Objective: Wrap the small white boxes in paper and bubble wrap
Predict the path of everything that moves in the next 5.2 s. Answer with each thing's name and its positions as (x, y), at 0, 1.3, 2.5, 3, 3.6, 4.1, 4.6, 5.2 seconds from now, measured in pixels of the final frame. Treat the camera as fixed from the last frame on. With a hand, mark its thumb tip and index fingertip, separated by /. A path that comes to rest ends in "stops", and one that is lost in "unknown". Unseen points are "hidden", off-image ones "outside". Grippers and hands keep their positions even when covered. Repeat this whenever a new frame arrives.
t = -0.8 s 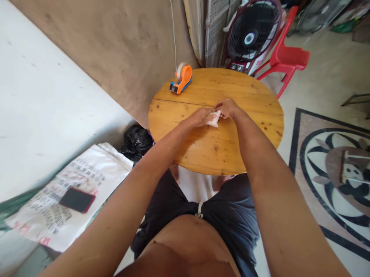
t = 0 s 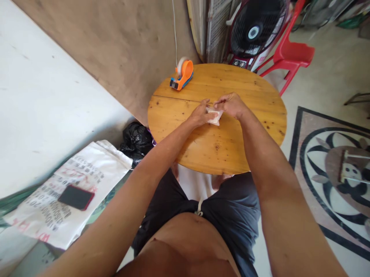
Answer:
pinkish bubble wrap sheet: (215, 117) (212, 124) (212, 124) (212, 124) (212, 124) (212, 138) (209, 137) (211, 135)
right hand: (214, 107)/(214, 107) (218, 133)/(211, 127) (214, 130)/(215, 119) (221, 126)/(227, 112) (212, 131)/(219, 113) (211, 147)/(216, 128) (212, 147)/(211, 142) (218, 131)/(215, 131)

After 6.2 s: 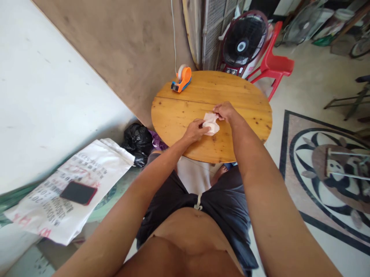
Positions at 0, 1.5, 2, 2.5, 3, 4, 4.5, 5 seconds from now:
pinkish bubble wrap sheet: (211, 124) (208, 124) (208, 124) (209, 124) (208, 121) (203, 123) (201, 118) (202, 124)
left hand: (210, 129)/(209, 127) (200, 121)/(202, 121) (206, 128)/(207, 121) (208, 133)/(210, 125) (208, 132)/(210, 125) (194, 125)/(194, 114) (207, 132)/(210, 130) (208, 132)/(208, 124)
right hand: (211, 110)/(215, 109) (213, 127)/(212, 126) (212, 127)/(211, 126) (217, 123)/(216, 126) (212, 128)/(209, 123) (211, 135)/(211, 128) (211, 134)/(211, 127) (216, 130)/(215, 127)

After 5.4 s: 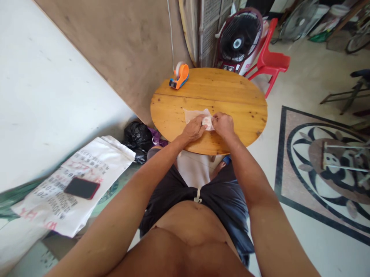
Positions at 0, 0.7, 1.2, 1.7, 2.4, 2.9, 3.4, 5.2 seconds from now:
pinkish bubble wrap sheet: (200, 119) (201, 117) (202, 116) (202, 116) (207, 113) (208, 116) (207, 117) (200, 123)
small white box with red logo: (207, 123) (208, 123) (207, 122) (207, 122) (207, 122) (208, 122) (208, 122) (210, 133)
right hand: (214, 119)/(213, 118) (215, 118)/(215, 115) (217, 115)/(216, 116) (216, 119)/(211, 113) (216, 104)/(216, 109) (217, 108)/(225, 106) (217, 113)/(216, 111) (208, 138)/(206, 131)

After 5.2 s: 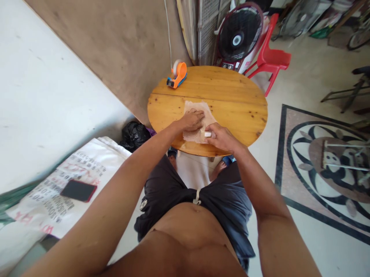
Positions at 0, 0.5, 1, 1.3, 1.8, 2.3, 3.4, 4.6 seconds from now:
small white box with red logo: (208, 134) (206, 137) (207, 129) (207, 130) (208, 129) (205, 110) stops
left hand: (202, 124)/(205, 117) (204, 122)/(206, 114) (203, 116)/(206, 109) (203, 115)/(205, 109) (204, 115)/(206, 110) (204, 117)/(204, 112) (199, 117)/(204, 110) (197, 119)/(203, 109)
right hand: (207, 139)/(204, 132) (206, 143)/(204, 133) (209, 136)/(206, 123) (208, 135)/(207, 121) (208, 135)/(207, 123) (206, 114)/(207, 106) (205, 120)/(207, 108) (204, 118)/(204, 108)

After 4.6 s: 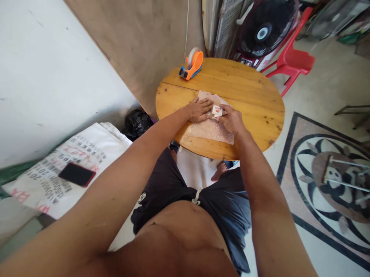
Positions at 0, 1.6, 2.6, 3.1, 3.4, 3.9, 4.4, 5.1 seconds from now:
pinkish bubble wrap sheet: (210, 122) (213, 120) (219, 110) (218, 110) (219, 111) (212, 121) stops
left hand: (208, 117)/(215, 107) (204, 137)/(207, 138) unknown
right hand: (215, 117)/(217, 106) (217, 144)/(217, 139) (228, 108)/(226, 110) (231, 108)/(228, 107) (228, 108)/(226, 110) (218, 120)/(218, 106) (218, 120)/(217, 109) (216, 142)/(214, 134)

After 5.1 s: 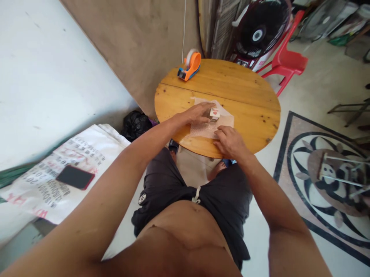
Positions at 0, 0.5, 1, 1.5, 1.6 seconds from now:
pinkish bubble wrap sheet: (210, 122) (210, 110) (211, 109) stops
left hand: (210, 122)/(215, 106) (218, 105)/(215, 113) (212, 112)/(213, 112) (207, 108)/(208, 109) (206, 108)/(209, 108)
right hand: (215, 141)/(213, 134) (220, 116)/(217, 116) (221, 109)/(219, 111) stops

